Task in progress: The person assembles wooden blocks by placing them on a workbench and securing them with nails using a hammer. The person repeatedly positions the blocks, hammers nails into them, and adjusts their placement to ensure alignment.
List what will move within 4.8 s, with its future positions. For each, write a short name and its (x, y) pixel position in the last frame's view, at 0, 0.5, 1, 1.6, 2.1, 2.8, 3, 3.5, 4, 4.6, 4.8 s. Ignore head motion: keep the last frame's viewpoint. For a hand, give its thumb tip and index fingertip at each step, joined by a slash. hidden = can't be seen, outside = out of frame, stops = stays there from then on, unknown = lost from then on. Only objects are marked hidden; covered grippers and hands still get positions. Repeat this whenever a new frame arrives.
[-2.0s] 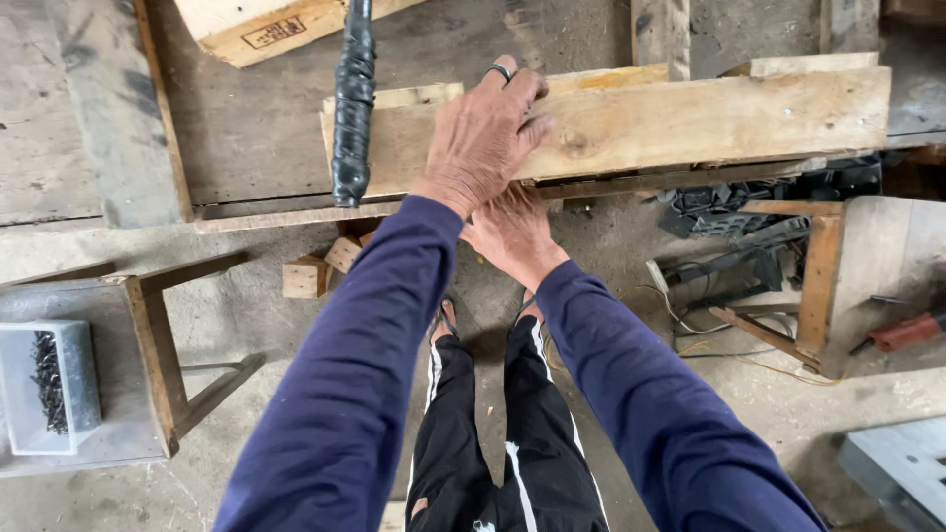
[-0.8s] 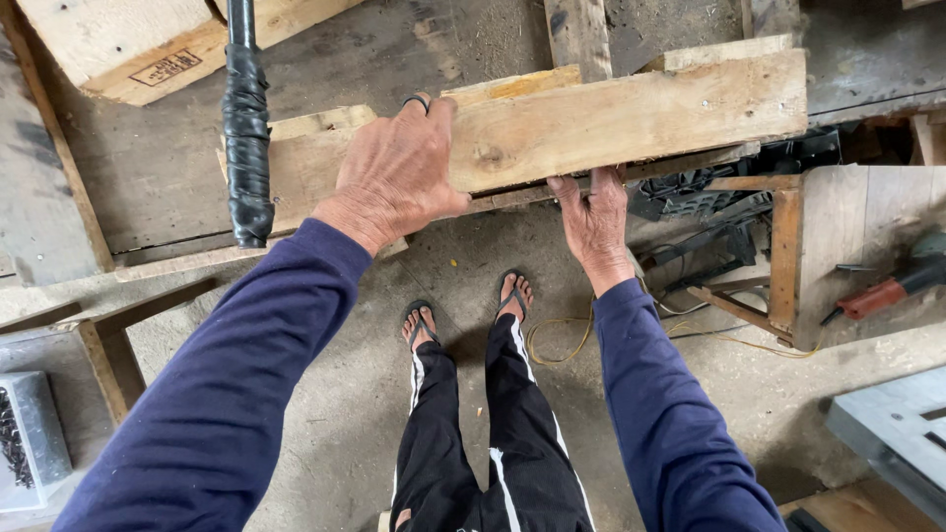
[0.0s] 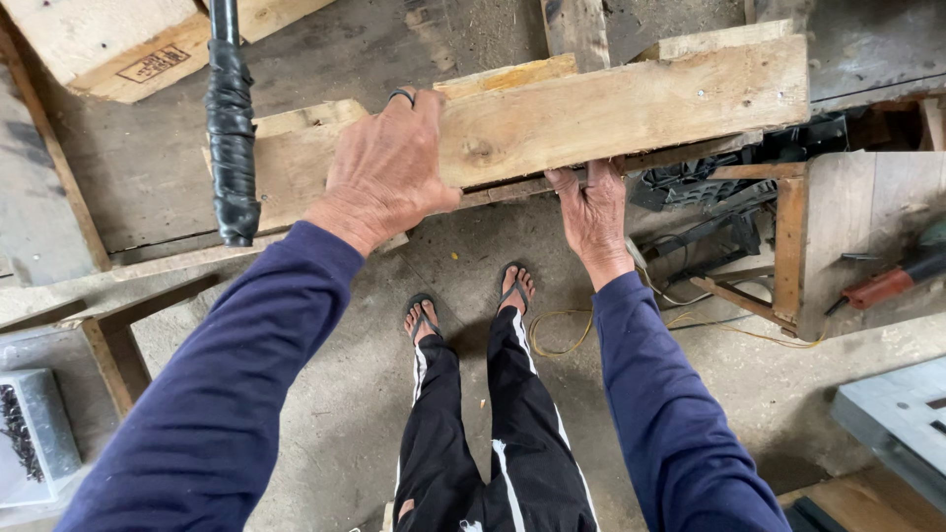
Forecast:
claw hammer with black taped handle: (231, 103) (231, 103) (231, 103) (231, 103) (231, 103) (225, 59) (433, 107) (624, 274) (624, 256) (603, 252) (755, 257)
pale plank with three blocks attached: (514, 133) (518, 132) (511, 130) (510, 132) (487, 149) (479, 145) (479, 145) (479, 145) (479, 145) (479, 145) (481, 134)
handful of dark nails: hidden hidden (383, 116) (357, 106) (330, 128) (338, 374) (344, 318) (499, 122) (513, 133) (517, 134) (470, 87)
left hand: (443, 189)/(423, 118) (462, 203)/(436, 92) (394, 125)/(382, 99) (370, 105)/(370, 100) (349, 117)/(358, 120) (335, 339)/(339, 345) (349, 295)/(355, 297) (528, 123)/(522, 112) (540, 135)/(532, 123) (542, 139)/(536, 129) (500, 90)/(506, 83)
right hand: (548, 170)/(568, 143) (534, 197)/(577, 139) (539, 197)/(582, 140) (378, 244)/(406, 198) (382, 278)/(383, 243) (132, 54)/(169, 49) (424, 192)/(404, 147) (586, 333)/(588, 319) (605, 315)/(597, 302) (604, 310)/(601, 318) (659, 348)/(642, 322)

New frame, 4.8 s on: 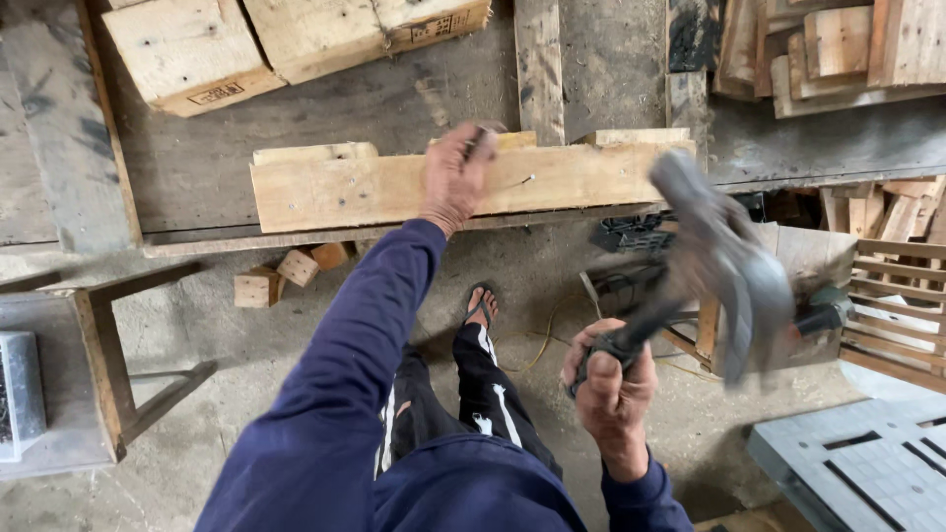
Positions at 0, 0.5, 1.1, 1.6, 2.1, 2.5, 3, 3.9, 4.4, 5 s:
claw hammer with black taped handle: (673, 296) (838, 454) (553, 268) (551, 261) (543, 265) (549, 248) (591, 238) (811, 372) (717, 305) (601, 112)
pale plank with three blocks attached: (480, 180) (473, 177) (467, 180) (467, 178) (470, 179) (470, 179) (455, 190) (447, 178) (457, 188) (468, 188)
handful of dark nails: (475, 142) (447, 123) (443, 128) (441, 127) (423, 146) (438, 169) (357, 139) (347, 125) (352, 134) (356, 122)
left hand: (498, 148)/(502, 142) (463, 117)/(467, 125) (458, 116)/(464, 117) (453, 123)/(460, 117) (449, 151)/(448, 148) (458, 174)/(458, 159) (355, 127)/(353, 111) (354, 116)/(352, 108) (355, 123)/(358, 117) (365, 108)/(367, 126)
right hand: (598, 354)/(589, 336) (764, 468)/(709, 385) (542, 295)/(542, 311) (542, 292)/(539, 311) (535, 296)/(533, 313) (524, 305)/(522, 308) (510, 307)/(525, 296) (551, 292)/(531, 279) (574, 310)/(548, 282) (612, 182)/(638, 175)

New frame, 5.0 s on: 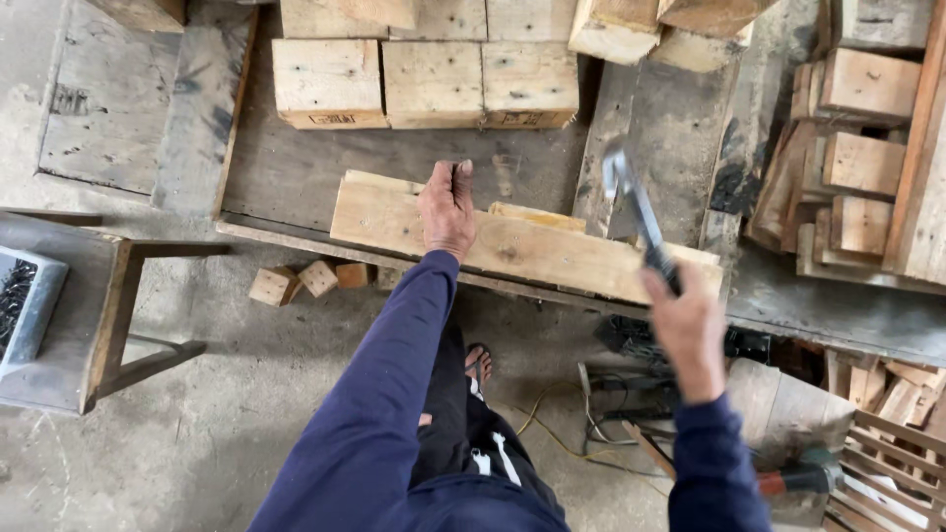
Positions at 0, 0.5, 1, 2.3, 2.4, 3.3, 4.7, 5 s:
pale plank with three blocks attached: (525, 248) (524, 249) (518, 253) (909, 2) outside outside hidden hidden
pale wooden block with stamp: (328, 81) (328, 81) (328, 81) (328, 81) (328, 81) (328, 81) (351, 180) (344, 179)
pale wooden block with nail holes: (433, 83) (433, 83) (433, 83) (433, 83) (433, 83) (433, 83) (441, 186) (443, 196)
wooden block with dark nail stains: (531, 83) (531, 83) (531, 83) (531, 83) (531, 83) (531, 83) (523, 183) (526, 196)
handful of dark nails: (454, 174) hidden hidden (751, 132) (721, 135) hidden hidden hidden
left hand: (466, 166)/(460, 179) (468, 192)/(472, 192) (437, 252)/(430, 276) (796, 132)/(786, 123) (756, 135)/(749, 132) (595, 95)/(601, 105) (377, 190)/(338, 128) (450, 222)/(436, 139)
right hand: (644, 277)/(665, 277) (558, 248)/(568, 229) (560, 240)/(593, 254) (936, 53)/(876, 75) outside/(904, 20) outside (515, 214)/(541, 143) (519, 235)/(524, 155)

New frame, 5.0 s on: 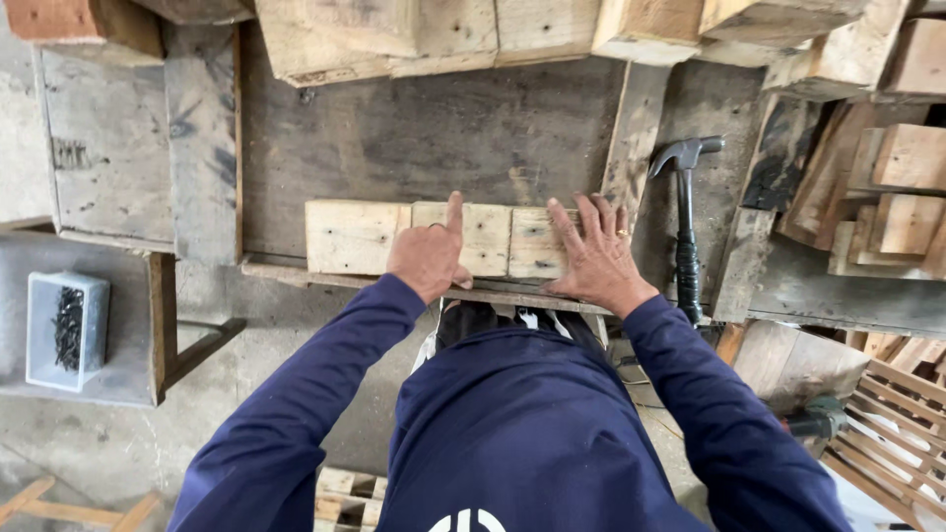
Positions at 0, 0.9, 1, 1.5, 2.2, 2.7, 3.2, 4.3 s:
claw hammer with black taped handle: (686, 225) (707, 228) (710, 212) (705, 170) (674, 164) stops
pale wooden block with stamp: (356, 238) (366, 219) (366, 219) (366, 219) (366, 219) (360, 228) (394, 239) (380, 252)
pale wooden block with nail holes: (466, 239) (473, 219) (473, 219) (473, 219) (473, 219) (462, 233) (540, 251) (559, 271)
wooden block with dark nail stains: (559, 244) (808, 291) (810, 279) (739, 288) (719, 293) stops
left hand: (476, 283)/(454, 188) (735, 289)/(684, 292) (744, 287)/(696, 288) (679, 237)/(645, 232) (397, 307)/(352, 292) (342, 282)/(323, 195) (349, 259)/(363, 201) (583, 262)/(569, 225)
right hand: (551, 287)/(557, 201) (805, 320)/(849, 272) (785, 307)/(863, 267) (724, 325)/(760, 264) (617, 362)/(634, 287) (454, 292)/(447, 216) (534, 306)/(534, 230) (643, 260)/(674, 232)

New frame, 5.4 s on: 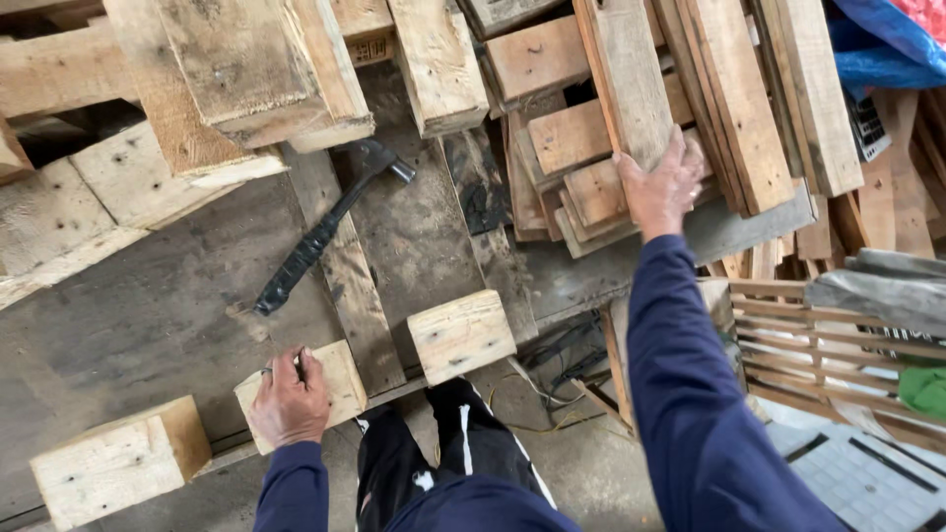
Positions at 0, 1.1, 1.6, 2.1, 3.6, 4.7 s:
pale wooden block with nail holes: (303, 395) (282, 375) stops
weathered plank with dark knot: (633, 74) (308, 380) (312, 382) (311, 385) (316, 388) (311, 404)
handful of dark nails: hidden hidden hidden (242, 483) hidden (340, 381)
left hand: (307, 353)/(302, 352) (222, 471)/(247, 464) (214, 447)/(227, 457) (218, 458)/(233, 466) (431, 384)/(399, 316) (324, 346)/(339, 336)
right hand: (615, 158)/(673, 126) (448, 382)/(418, 331) (509, 333)/(511, 319) (506, 325)/(505, 311) (506, 336)/(507, 328) (366, 275)/(367, 269)

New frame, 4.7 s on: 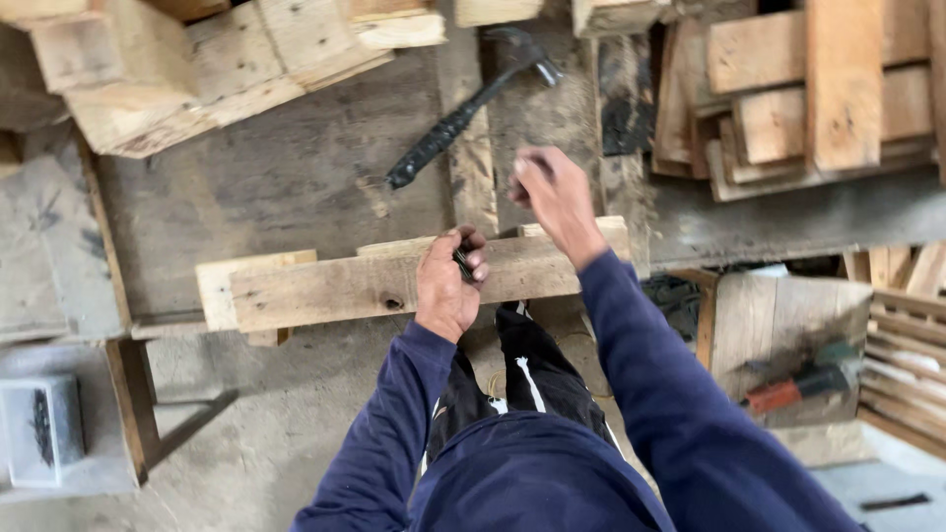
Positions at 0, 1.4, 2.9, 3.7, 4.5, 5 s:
claw hammer with black taped handle: (473, 106) (585, 416) (669, 358) (839, 404) (641, 356) (621, 359)
weathered plank with dark knot: (429, 278) (429, 278) (429, 278) (452, 283) (465, 294) (465, 294)
handful of dark nails: (464, 263) (478, 304) (605, 271) (576, 224) (567, 234) (564, 291)
left hand: (458, 226)/(472, 220) (491, 277)/(496, 275) (611, 272)/(623, 256) (588, 221)/(586, 217) (564, 205)/(571, 198) (560, 264)/(566, 263)
right hand: (520, 162)/(518, 158) (539, 448)/(536, 439) (645, 410)/(644, 406) (788, 466)/(756, 417) (633, 385)/(626, 391) (613, 395)/(607, 400)

